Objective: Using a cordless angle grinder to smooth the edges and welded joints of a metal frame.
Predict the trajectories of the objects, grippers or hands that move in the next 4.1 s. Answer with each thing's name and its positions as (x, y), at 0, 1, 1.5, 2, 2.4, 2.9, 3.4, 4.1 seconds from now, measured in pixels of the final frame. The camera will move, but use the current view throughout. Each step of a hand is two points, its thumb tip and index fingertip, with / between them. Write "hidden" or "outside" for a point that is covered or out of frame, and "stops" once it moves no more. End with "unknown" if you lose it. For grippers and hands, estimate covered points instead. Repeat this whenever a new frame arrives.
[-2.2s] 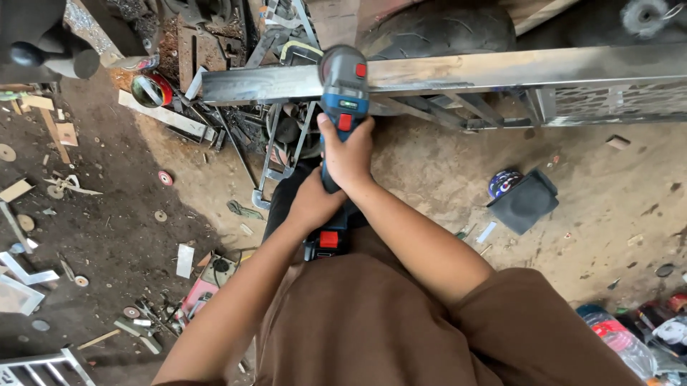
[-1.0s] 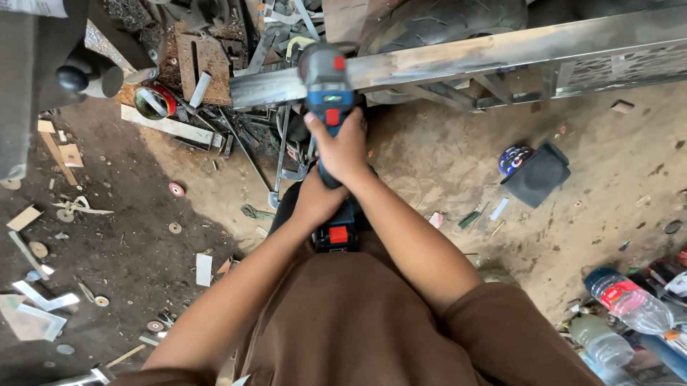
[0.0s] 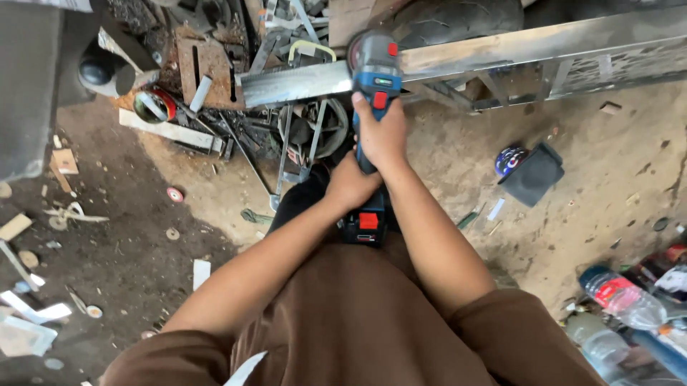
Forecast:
blue cordless angle grinder: (371, 137) (344, 135) (389, 133) (347, 146) (398, 150) (378, 141) (365, 140) (334, 147)
left hand: (389, 174)/(366, 159) (371, 166)/(354, 161) (406, 171)/(385, 159) (373, 182)/(356, 169) (420, 188)/(408, 172) (409, 171)/(402, 166) (396, 170)/(394, 168) (371, 175)/(366, 172)
right hand: (358, 97)/(373, 108) (321, 93)/(346, 101) (373, 90)/(390, 101) (326, 113)/(348, 113) (399, 98)/(392, 118) (368, 86)/(368, 113) (357, 88)/(356, 115) (316, 97)/(321, 121)

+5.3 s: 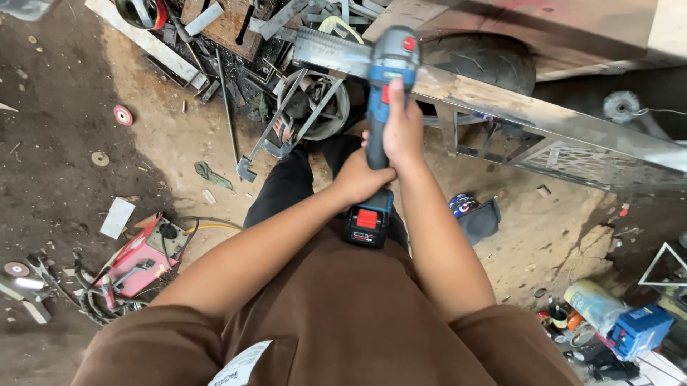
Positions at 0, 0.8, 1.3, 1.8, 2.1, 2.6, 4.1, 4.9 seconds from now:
blue cordless angle grinder: (380, 136) (334, 126) (318, 136) (395, 157) (383, 158) (341, 140) (428, 173) (441, 120)
left hand: (391, 174)/(389, 173) (352, 164)/(352, 162) (348, 178)/(327, 156) (407, 202)/(393, 179) (395, 200)/(385, 182) (373, 180)/(352, 159) (432, 237)/(404, 204) (458, 177)/(421, 158)
right hand: (397, 81)/(375, 106) (333, 69)/(324, 100) (288, 100)/(317, 99) (381, 120)/(403, 125) (371, 124)/(390, 129) (318, 113)/(348, 107) (422, 143)/(425, 138) (429, 89)/(440, 87)

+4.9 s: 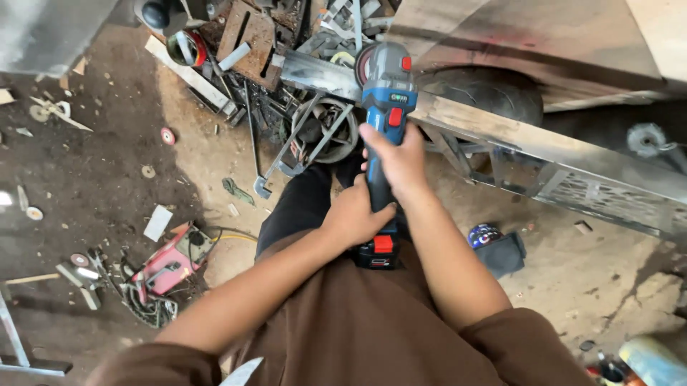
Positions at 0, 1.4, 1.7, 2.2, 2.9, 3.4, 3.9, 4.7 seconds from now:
blue cordless angle grinder: (381, 155) (335, 162) (307, 159) (328, 161) (325, 163) (310, 156) (283, 151) (310, 153)
left hand: (394, 208)/(369, 189) (345, 198)/(332, 183) (317, 197)/(306, 183) (333, 200)/(323, 187) (330, 203)/(321, 189) (317, 194)/(307, 182) (299, 185)/(288, 178) (316, 192)/(309, 180)
right hand: (362, 128)/(383, 126) (330, 127)/(361, 139) (295, 125)/(329, 134) (319, 127)/(356, 137) (318, 127)/(354, 136) (297, 122)/(338, 129) (260, 113)/(305, 115) (297, 117)/(338, 125)

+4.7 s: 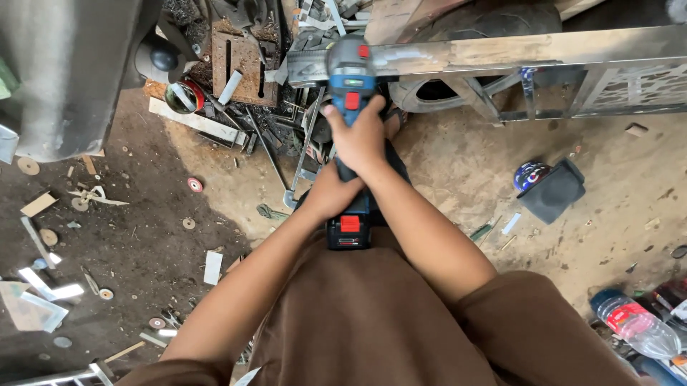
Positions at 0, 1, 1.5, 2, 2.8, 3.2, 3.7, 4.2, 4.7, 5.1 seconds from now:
blue cordless angle grinder: (349, 140) (348, 140) (363, 138) (324, 145) (328, 138) (363, 130) (320, 144) (375, 123) (341, 124) (380, 117)
left hand: (368, 177)/(354, 169) (367, 174)/(351, 167) (382, 173)/(364, 164) (352, 171)/(332, 165) (354, 168)/(334, 163) (382, 166)/(363, 157) (351, 175)/(330, 167) (389, 164)/(370, 149) (365, 159)/(343, 152) (397, 156)/(373, 145)
right hand: (326, 108)/(366, 103) (322, 107)/(360, 101) (340, 103)/(378, 99) (299, 112)/(332, 103) (302, 108)/(338, 97) (342, 98)/(379, 92) (294, 113)/(333, 99) (361, 87)/(394, 86) (320, 91)/(360, 79) (364, 85)/(398, 81)

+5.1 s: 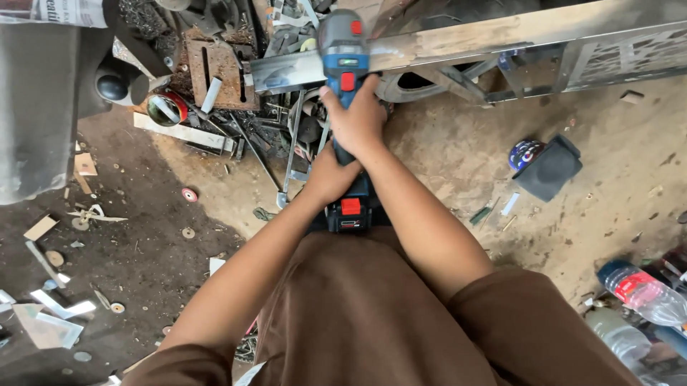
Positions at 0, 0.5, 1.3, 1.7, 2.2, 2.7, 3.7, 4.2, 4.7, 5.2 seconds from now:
blue cordless angle grinder: (347, 120) (327, 127) (344, 114) (316, 131) (355, 120) (289, 135) (280, 136) (244, 157) (297, 141) (304, 138)
left hand: (366, 159)/(345, 148) (350, 160)/(331, 153) (359, 154)/(344, 140) (342, 161)/(322, 153) (373, 161)/(351, 146) (318, 165)/(296, 157) (308, 167)/(288, 161) (275, 176)/(260, 174) (319, 178)/(301, 164) (326, 175)/(308, 166)
right hand: (325, 90)/(362, 81) (297, 98)/(338, 84) (322, 83)/(353, 74) (289, 101)/(328, 85) (329, 89)/(363, 81) (262, 105)/(294, 91) (249, 108)/(282, 95) (206, 131)/(237, 113) (267, 115)/(309, 99) (282, 109)/(322, 97)

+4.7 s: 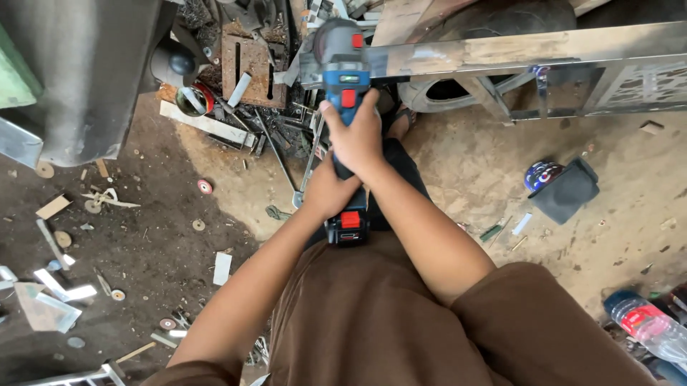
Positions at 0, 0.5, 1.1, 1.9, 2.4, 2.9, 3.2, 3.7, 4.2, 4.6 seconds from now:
blue cordless angle grinder: (346, 133) (352, 131) (336, 133) (309, 134) (310, 147) (334, 136) (335, 134) (329, 131) (319, 132) (309, 135)
left hand: (365, 171)/(344, 157) (372, 169)/(350, 159) (359, 169)/(332, 159) (335, 167)/(310, 160) (335, 179)/(310, 169) (357, 172)/(330, 156) (357, 171)/(331, 156) (354, 165)/(331, 158) (348, 163)/(327, 157) (337, 167)/(318, 160)
right hand: (322, 103)/(361, 92) (335, 100)/(371, 92) (315, 100)/(349, 92) (283, 103)/(312, 96) (281, 122)/(315, 108) (314, 103)/(351, 97) (315, 103)/(350, 97) (304, 101)/(341, 94) (295, 103)/(333, 93) (284, 106)/(321, 97)

